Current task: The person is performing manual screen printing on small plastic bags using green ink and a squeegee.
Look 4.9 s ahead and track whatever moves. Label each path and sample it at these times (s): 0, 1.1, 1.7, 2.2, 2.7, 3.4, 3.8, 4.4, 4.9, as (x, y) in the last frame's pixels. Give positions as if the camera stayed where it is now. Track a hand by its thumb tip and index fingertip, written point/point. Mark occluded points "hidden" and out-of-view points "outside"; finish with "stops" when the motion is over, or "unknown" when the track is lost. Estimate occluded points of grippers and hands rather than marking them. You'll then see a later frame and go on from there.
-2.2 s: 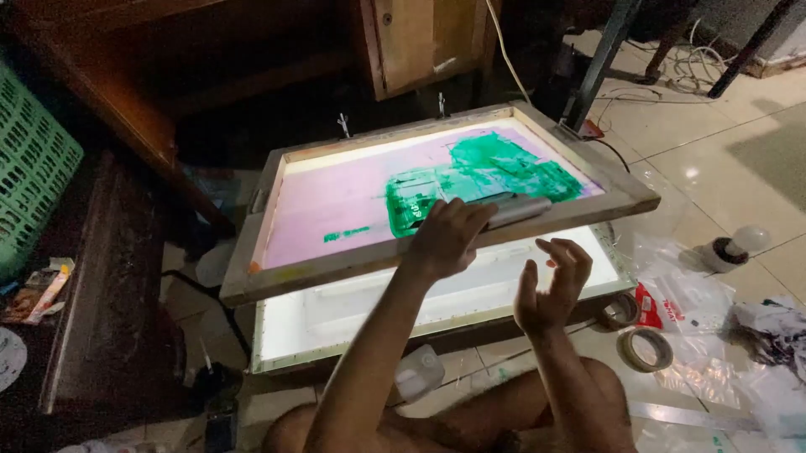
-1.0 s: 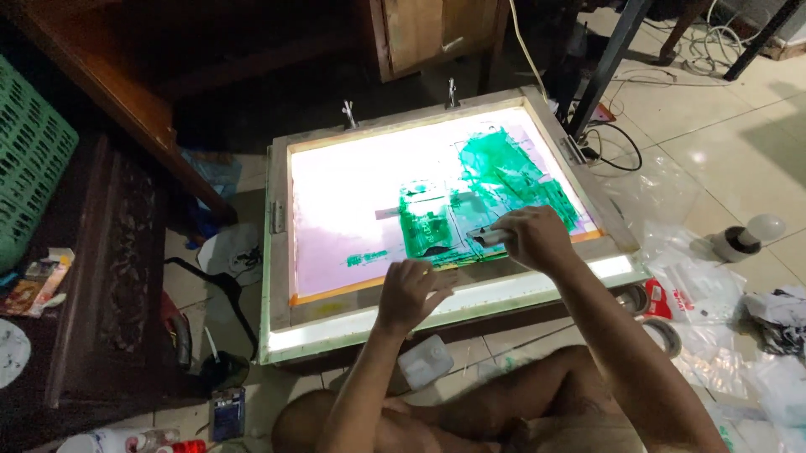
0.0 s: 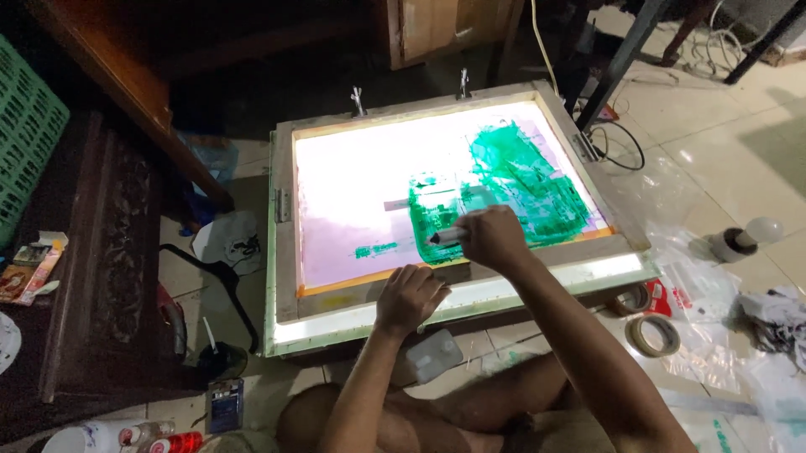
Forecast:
wooden screen printing frame: (441, 191) (442, 191) (435, 195) (435, 200) (439, 196) (447, 191) (455, 192) (460, 151) (471, 76)
metal-handled squeegee: (456, 234) (430, 191) (438, 220) (446, 243) (454, 245) (454, 248) (459, 249) (475, 180) (469, 40)
left hand: (446, 281)/(436, 285) (446, 287)/(435, 289) (444, 285)/(432, 290) (445, 286)/(434, 288) (445, 284)/(435, 285) (442, 282)/(460, 258) (444, 281)/(477, 256) (444, 216)/(485, 164) (448, 107)/(469, 2)
right hand: (462, 232)/(466, 239) (438, 192)/(438, 190) (444, 217)/(448, 222) (457, 242)/(456, 247) (463, 243)/(455, 243) (501, 290)/(491, 270) (494, 298)/(485, 285) (471, 270)/(466, 260) (474, 227)/(478, 214)

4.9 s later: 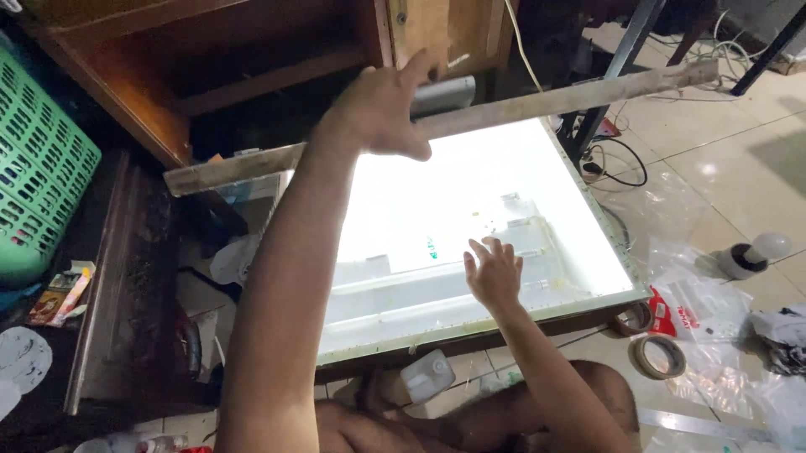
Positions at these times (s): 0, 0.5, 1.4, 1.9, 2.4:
wooden screen printing frame: (441, 126) (440, 108) (447, 118) (447, 126) (442, 128)
metal-handled squeegee: (437, 96) (433, 78) (435, 89) (434, 101) (430, 103)
small clear plastic bag: (435, 248) (438, 254) (476, 267) (480, 272) (485, 279)
left hand: (421, 155)/(437, 63) (415, 136)/(425, 69) (415, 149)/(423, 79) (416, 159)/(423, 86) (411, 159)/(423, 92)
right hand: (467, 255)/(471, 241) (465, 276)/(478, 253) (509, 301)/(532, 270) (529, 306)/(546, 323) (533, 319)/(541, 332)

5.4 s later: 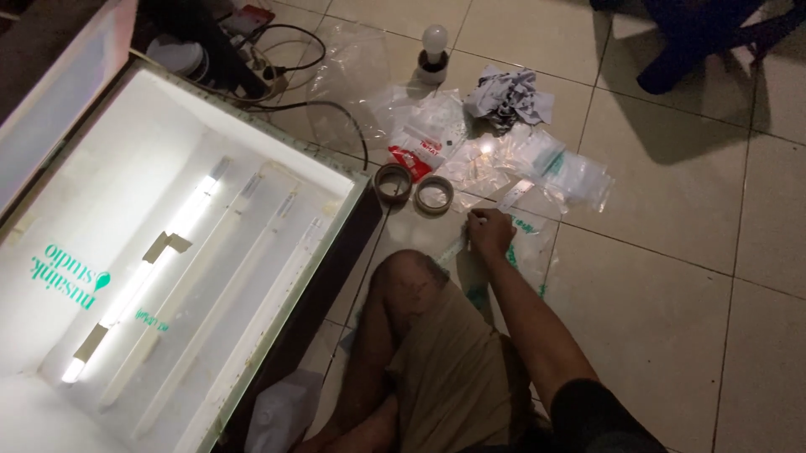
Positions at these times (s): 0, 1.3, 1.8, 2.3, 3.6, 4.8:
small clear plastic bag: (482, 161) (480, 153) (403, 143) (260, 201) (180, 370) (154, 347)
right hand: (471, 214)/(473, 213) (471, 169)/(476, 155) (400, 149)/(404, 127) (233, 239)/(222, 223) (222, 327)/(195, 318) (189, 394)/(170, 348)

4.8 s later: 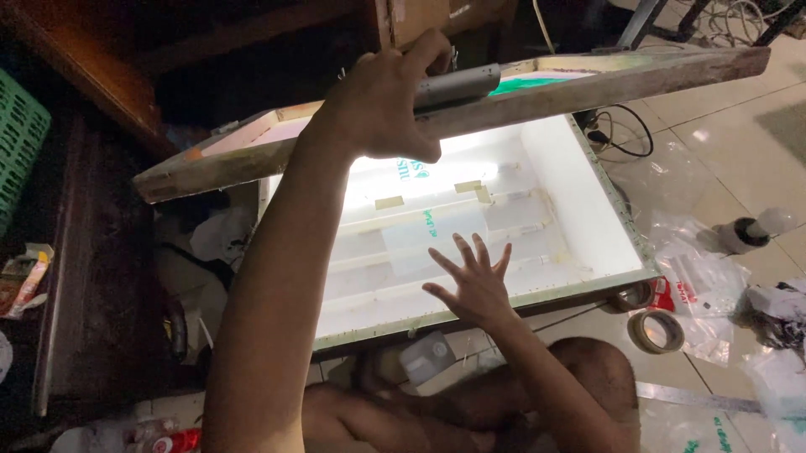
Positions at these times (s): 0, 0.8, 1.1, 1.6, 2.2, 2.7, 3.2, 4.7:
wooden screen printing frame: (453, 113) (458, 107) (460, 112) (457, 110) (460, 109) (458, 113) (458, 113) (441, 193)
metal-handled squeegee: (453, 87) (452, 88) (454, 89) (453, 88) (453, 88) (452, 91) (452, 95) (448, 260)
left hand: (429, 151)/(441, 75) (426, 151)/(438, 73) (428, 154)/(438, 74) (425, 153)/(438, 74) (425, 152)/(438, 72) (426, 153)/(438, 76) (426, 159)/(436, 80) (419, 295)/(403, 277)
right hand: (425, 287)/(430, 250) (422, 269)/(431, 228) (422, 269)/(436, 230) (421, 268)/(436, 228) (420, 270)/(435, 225) (421, 270)/(436, 228) (418, 275)/(437, 222) (471, 281)/(445, 263)

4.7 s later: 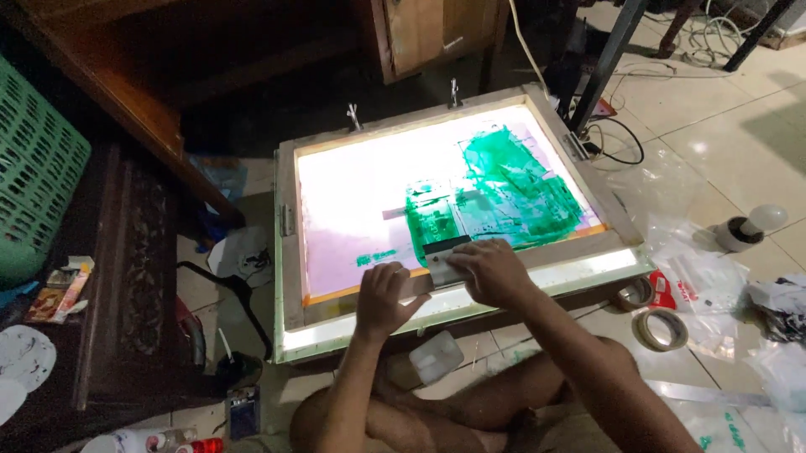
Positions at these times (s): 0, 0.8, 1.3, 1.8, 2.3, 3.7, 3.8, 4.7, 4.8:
wooden screen printing frame: (441, 198) (431, 198) (432, 196) (432, 198) (428, 200) (434, 199) (436, 198) (449, 175) (450, 172)
metal-handled squeegee: (450, 259) (449, 204) (428, 203) (432, 180) (432, 202) (446, 262) (446, 260) (454, 227) (454, 221)
left hand: (425, 293)/(408, 276) (423, 296)/(405, 292) (421, 296)/(403, 293) (422, 297)/(403, 293) (420, 297)/(403, 291) (440, 292)/(441, 269) (442, 289)/(444, 271) (437, 257)/(451, 224) (436, 250)/(451, 217)
right hand: (472, 278)/(448, 263) (465, 201)/(460, 199) (439, 200)/(443, 208) (446, 182)/(434, 173) (444, 197)/(441, 202) (494, 292)/(491, 274) (497, 297)/(494, 267) (490, 254)/(498, 247) (493, 248)/(506, 252)

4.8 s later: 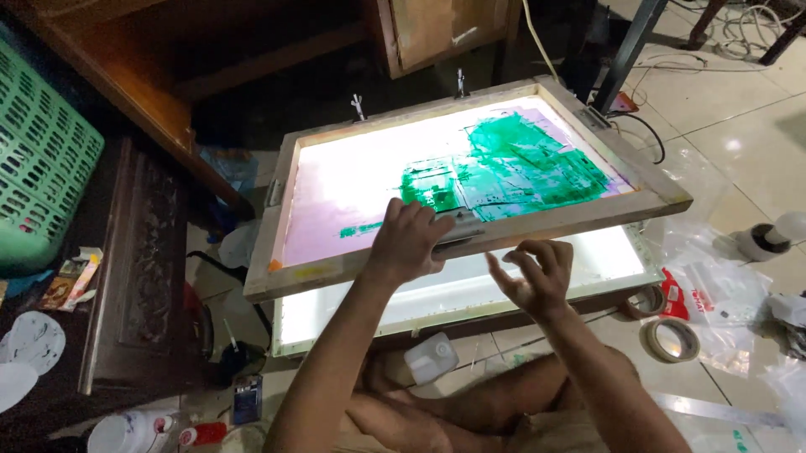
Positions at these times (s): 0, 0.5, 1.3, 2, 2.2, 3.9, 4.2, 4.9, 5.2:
wooden screen printing frame: (451, 176) (451, 152) (442, 151) (448, 161) (440, 163) hidden hidden (468, 176) (471, 172)
metal-handled squeegee: (453, 226) (444, 167) (436, 150) (427, 165) (427, 170) hidden hidden (400, 216) (400, 218)
small clear plastic bag: hidden (434, 232) (434, 232) (501, 256) (506, 258) outside outside outside hidden
small clear plastic bag: hidden hidden (721, 354) (721, 354) (721, 354) (721, 354) (721, 354) (730, 297) (726, 295)
left hand: (435, 255)/(450, 223) (428, 205)/(433, 153) (417, 191)/(425, 142) (417, 205)/(418, 151) (417, 211)/(417, 159) unknown
right hand: (491, 256)/(504, 261) (458, 257)/(461, 237) (473, 232)/(479, 232) (545, 260)/(573, 249) (559, 276)/(581, 259) outside outside (712, 308)/(715, 319) (701, 305)/(710, 309)

